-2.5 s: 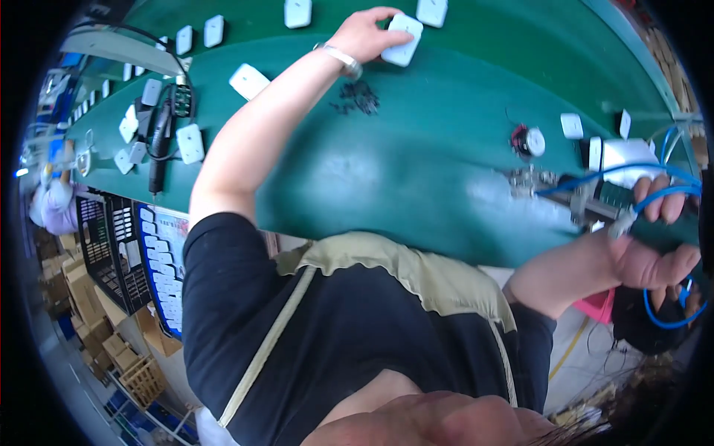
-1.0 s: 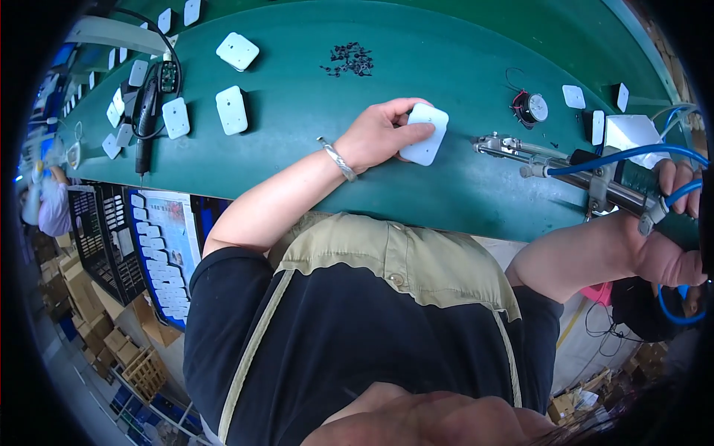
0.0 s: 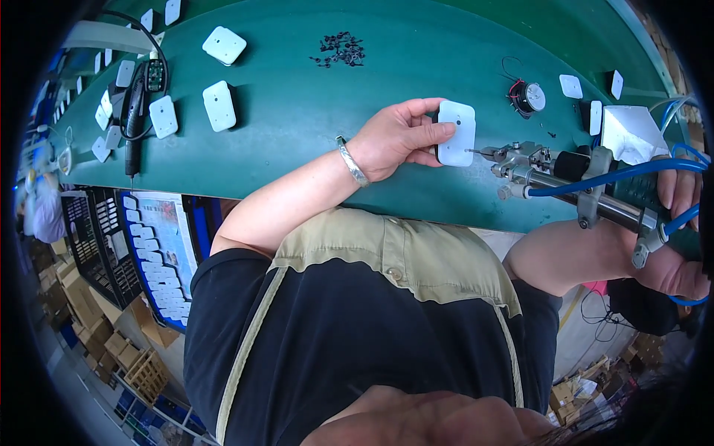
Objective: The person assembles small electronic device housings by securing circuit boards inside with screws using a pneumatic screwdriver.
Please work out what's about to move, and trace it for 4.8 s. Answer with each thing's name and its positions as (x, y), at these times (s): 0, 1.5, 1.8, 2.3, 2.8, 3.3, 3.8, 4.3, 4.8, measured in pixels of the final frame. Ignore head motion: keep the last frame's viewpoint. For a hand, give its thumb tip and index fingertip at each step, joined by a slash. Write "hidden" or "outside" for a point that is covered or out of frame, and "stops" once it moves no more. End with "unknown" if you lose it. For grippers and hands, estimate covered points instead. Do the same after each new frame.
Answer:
white-faced device housing: (455, 133) (463, 138) (407, 100) outside outside outside hidden hidden hidden
white-faced device housing: hidden hidden outside outside outside outside (436, 137) (450, 151) (452, 152)
pneumatic screwdriver with blue hoses: (602, 192) (586, 194) (612, 217) (609, 203) (614, 169) (610, 158) (604, 175) (597, 173) (595, 172)
left hand: (454, 128)/(463, 113) (468, 139)/(466, 116) (417, 92)/(419, 73) outside outside outside (445, 132)/(450, 112) (462, 150)/(465, 126) (464, 150)/(467, 128)

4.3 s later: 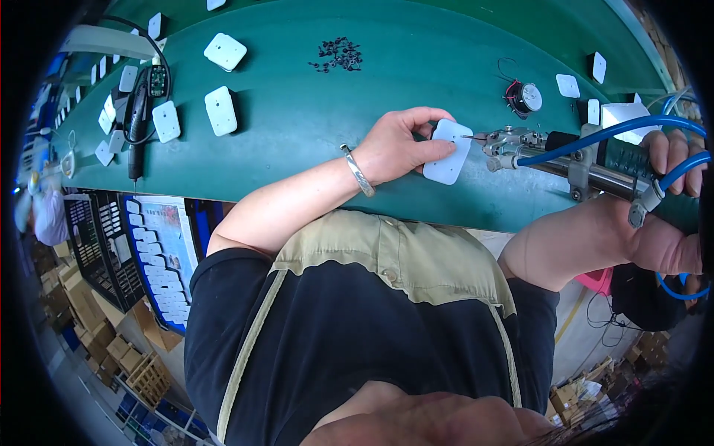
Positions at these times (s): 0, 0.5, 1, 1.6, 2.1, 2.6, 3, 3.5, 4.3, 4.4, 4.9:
white-faced device housing: (447, 152) (450, 152) (427, 136) (447, 135) (452, 136) (437, 130) (457, 141) (460, 138) (408, 122) stops
pneumatic screwdriver with blue hoses: (591, 165) (588, 163) (591, 164) (596, 189) (588, 186) (603, 188) (595, 193) (587, 189) (599, 216) (595, 212) (597, 201)
left hand: (459, 150)/(461, 127) (461, 149)/(463, 128) (438, 134)/(441, 114) (447, 129)/(448, 111) (452, 131)/(455, 112) (440, 127)/(434, 104) (460, 136)/(456, 115) (464, 135)/(461, 117) (412, 116)/(421, 85) (414, 118)/(423, 85) (408, 123)/(421, 91)

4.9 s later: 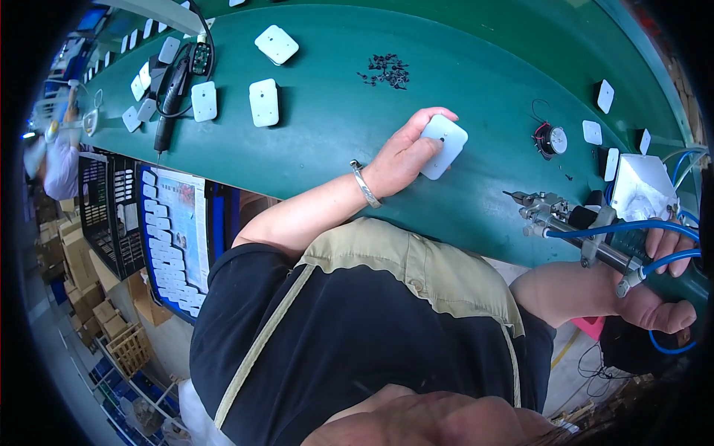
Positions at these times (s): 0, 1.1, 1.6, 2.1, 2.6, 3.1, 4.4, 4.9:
white-faced device housing: (443, 146) (434, 149) (434, 150) (435, 147) (425, 108) (422, 3) outside outside
white-faced device housing: (605, 96) (605, 96) (605, 96) (605, 96) (605, 96) (605, 96) (590, 86) (485, 181)
pneumatic screwdriver with blue hoses: (602, 241) (602, 237) (603, 237) (606, 238) (610, 230) (614, 232) (627, 237) (608, 227)
left hand: (443, 146)/(458, 118) (438, 148)/(455, 124) (438, 151)/(456, 126) (443, 146)/(455, 122) (434, 108)/(441, 74) (436, 2)/outside (586, 85)/(586, 68) (495, 179)/(496, 163)

